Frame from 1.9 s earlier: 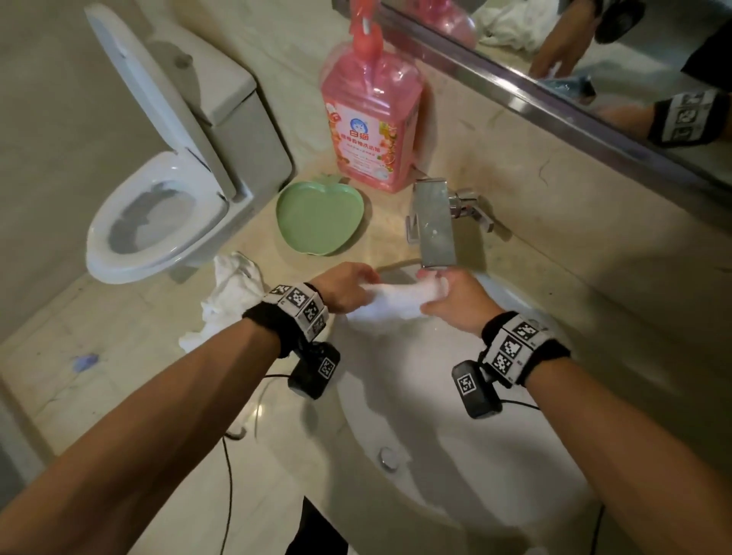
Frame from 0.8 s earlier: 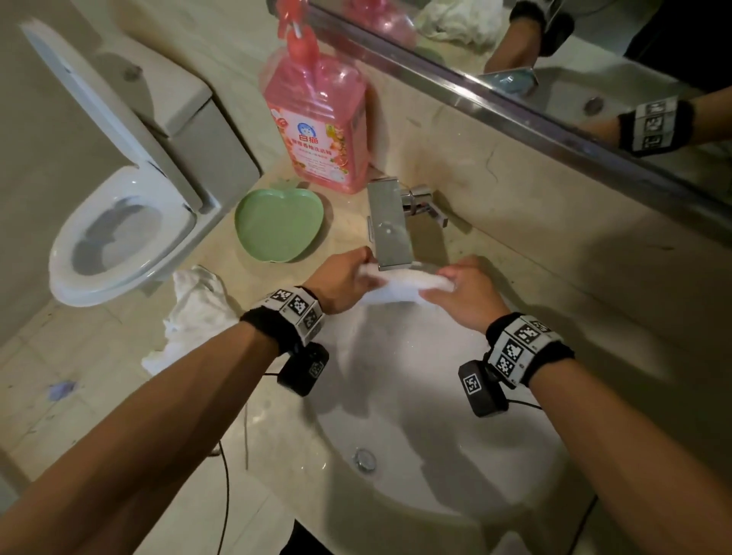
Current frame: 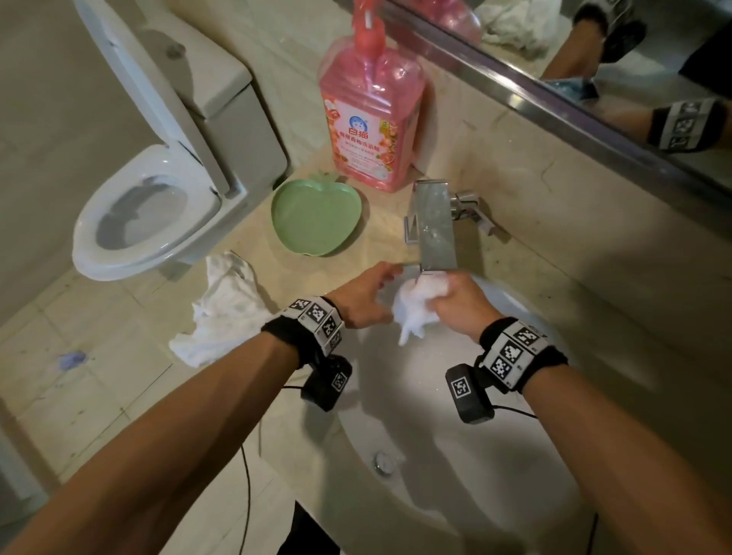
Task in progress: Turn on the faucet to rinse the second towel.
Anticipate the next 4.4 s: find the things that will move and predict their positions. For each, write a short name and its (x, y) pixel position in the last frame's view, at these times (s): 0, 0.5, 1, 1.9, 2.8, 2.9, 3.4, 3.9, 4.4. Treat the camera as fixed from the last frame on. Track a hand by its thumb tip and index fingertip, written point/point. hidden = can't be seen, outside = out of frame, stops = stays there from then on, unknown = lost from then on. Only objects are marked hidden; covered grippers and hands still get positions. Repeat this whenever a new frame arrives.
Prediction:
small white towel with red logo: (416, 304) (440, 296) (429, 293) (408, 296) (430, 310) (431, 300) (410, 294) (415, 304) (441, 292)
left hand: (394, 321)/(399, 278) (417, 294)/(424, 274) (421, 286)/(412, 274) (405, 302)/(387, 292) (427, 308)/(425, 276) (428, 300)/(422, 277) (396, 269)/(386, 262) (393, 308)/(406, 283) (421, 294)/(432, 279)
right hand: (431, 304)/(414, 289) (448, 316)/(462, 295) (420, 307)/(432, 295) (417, 293)/(414, 273) (441, 306)/(451, 304) (448, 303)/(449, 292) (425, 285)/(429, 272) (431, 300)/(417, 287) (439, 315)/(451, 285)

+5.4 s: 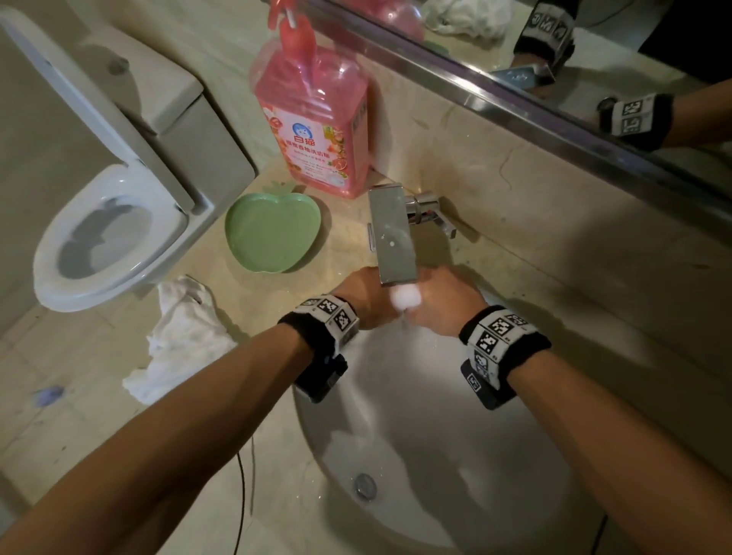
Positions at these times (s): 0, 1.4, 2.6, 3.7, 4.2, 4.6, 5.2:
small white towel with red logo: (405, 298) (380, 319) (394, 333) (385, 314) (397, 311) (399, 311) (405, 301)
left hand: (406, 306)/(416, 287) (386, 290)/(372, 288) (408, 309)/(415, 294) (363, 271)/(369, 281) (356, 280)/(347, 307) (369, 313)/(359, 283) (401, 293)/(407, 291)
right hand: (405, 309)/(407, 285) (380, 319)/(376, 305) (405, 283)/(424, 280) (415, 308)/(412, 290) (444, 310)/(424, 293) (428, 308)/(432, 293) (383, 312)/(411, 261)

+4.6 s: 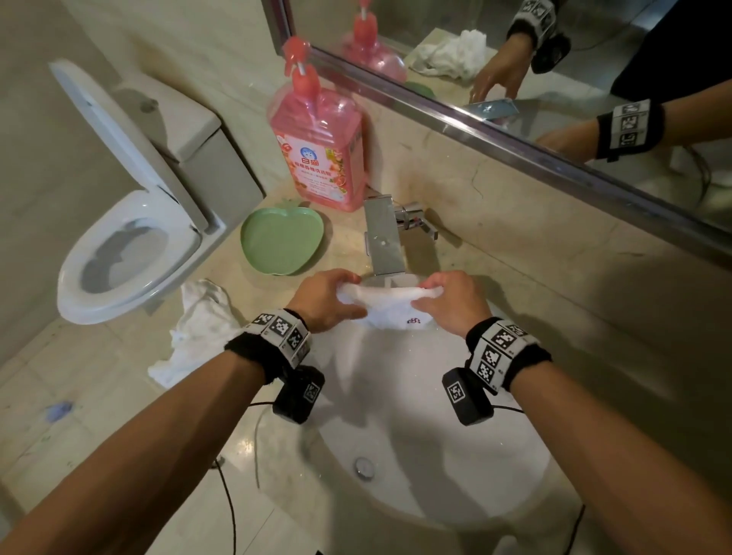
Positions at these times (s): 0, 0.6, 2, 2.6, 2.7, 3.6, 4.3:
small white towel with red logo: (391, 304) (396, 295) (393, 299) (386, 307) (386, 300) (402, 300) (359, 298)
left hand: (365, 306)/(356, 281) (392, 286)/(398, 287) (391, 287)/(385, 292) (389, 303)/(392, 286) (382, 311)/(388, 285) (395, 294)/(398, 270) (335, 279)/(323, 282)
right hand: (417, 301)/(420, 289) (378, 305)/(401, 262) (394, 301)/(401, 310) (392, 311)/(367, 292) (390, 311)/(370, 287) (418, 303)/(411, 281) (377, 297)/(374, 288)

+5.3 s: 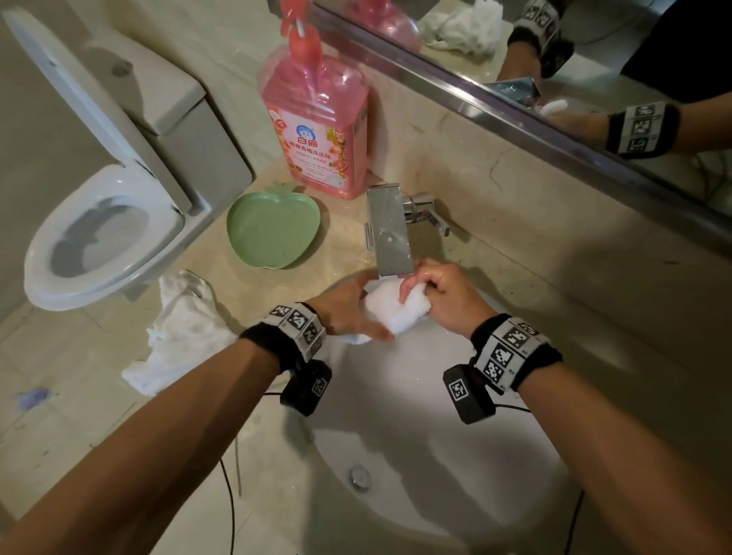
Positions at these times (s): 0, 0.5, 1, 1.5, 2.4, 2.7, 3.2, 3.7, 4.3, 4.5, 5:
small white towel with red logo: (396, 307) (377, 300) (383, 295) (403, 297) (371, 309) (378, 305) (403, 301) (380, 309) (396, 310) (398, 305) (370, 318)
left hand: (393, 338)/(385, 288) (363, 306)/(362, 276) (365, 311)/(366, 279) (394, 278)/(386, 284) (357, 305)/(363, 265) (371, 302)/(366, 277) (399, 298)/(387, 282) (379, 307)/(353, 297) (363, 297)/(361, 296) (381, 288)/(379, 278) (386, 282)/(373, 281)
right hand: (426, 292)/(401, 297) (365, 328)/(378, 301) (373, 326)/(373, 292) (398, 309)/(402, 290) (370, 306)/(362, 288) (382, 306)/(390, 258) (408, 298)/(408, 286) (390, 296)/(381, 284) (412, 293)/(415, 289) (414, 307)/(426, 296) (375, 317)/(384, 314)

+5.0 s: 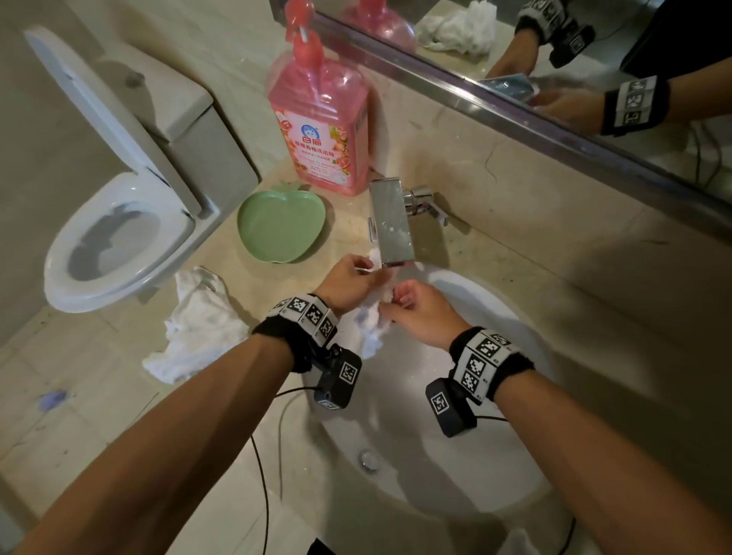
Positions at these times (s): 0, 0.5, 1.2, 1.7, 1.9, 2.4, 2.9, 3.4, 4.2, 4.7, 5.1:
small white towel with red logo: (375, 307) (392, 291) (386, 302) (371, 288) (386, 300) (391, 304) (384, 295) (395, 285) (406, 296) (401, 290) (399, 282)
left hand: (390, 271)/(378, 271) (383, 275)/(386, 280) (383, 286)/(373, 291) (348, 253)/(357, 274) (359, 261)/(364, 271) (377, 272)/(371, 275) (373, 271)/(349, 291) (386, 283)/(393, 289) (389, 288)/(398, 269) (402, 278)/(394, 276) (408, 296)/(408, 263)
right hand: (380, 305)/(389, 302) (409, 268)/(399, 269) (402, 272)/(399, 284) (404, 273)/(413, 286) (405, 280)/(402, 269) (406, 288)/(394, 284) (404, 289)/(398, 275) (382, 297)/(380, 280) (393, 314)/(395, 285) (405, 293)/(416, 298) (394, 297)/(393, 268)

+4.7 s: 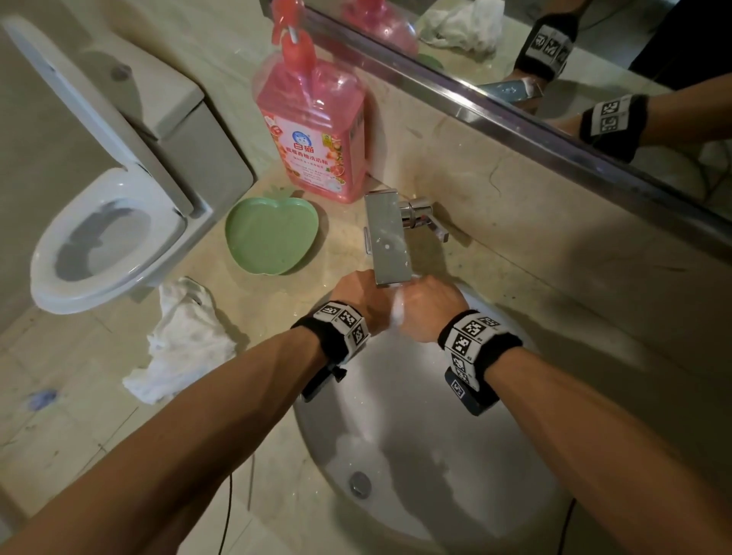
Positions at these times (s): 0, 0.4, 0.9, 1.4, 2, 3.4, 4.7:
small white towel with red logo: (397, 307) (395, 298) (368, 297) (382, 298) (384, 313) (384, 319) (379, 306)
left hand: (398, 294)/(390, 291) (404, 315)/(404, 278) (360, 324)/(361, 292) (375, 314)/(382, 289) (367, 290)/(357, 282) (336, 326)/(362, 317) (369, 324)/(371, 281)
right hand: (401, 309)/(412, 316) (389, 315)/(389, 282) (373, 312)/(372, 282) (382, 308)/(382, 288) (394, 326)/(395, 301) (413, 320)/(386, 309) (371, 336)/(379, 306)

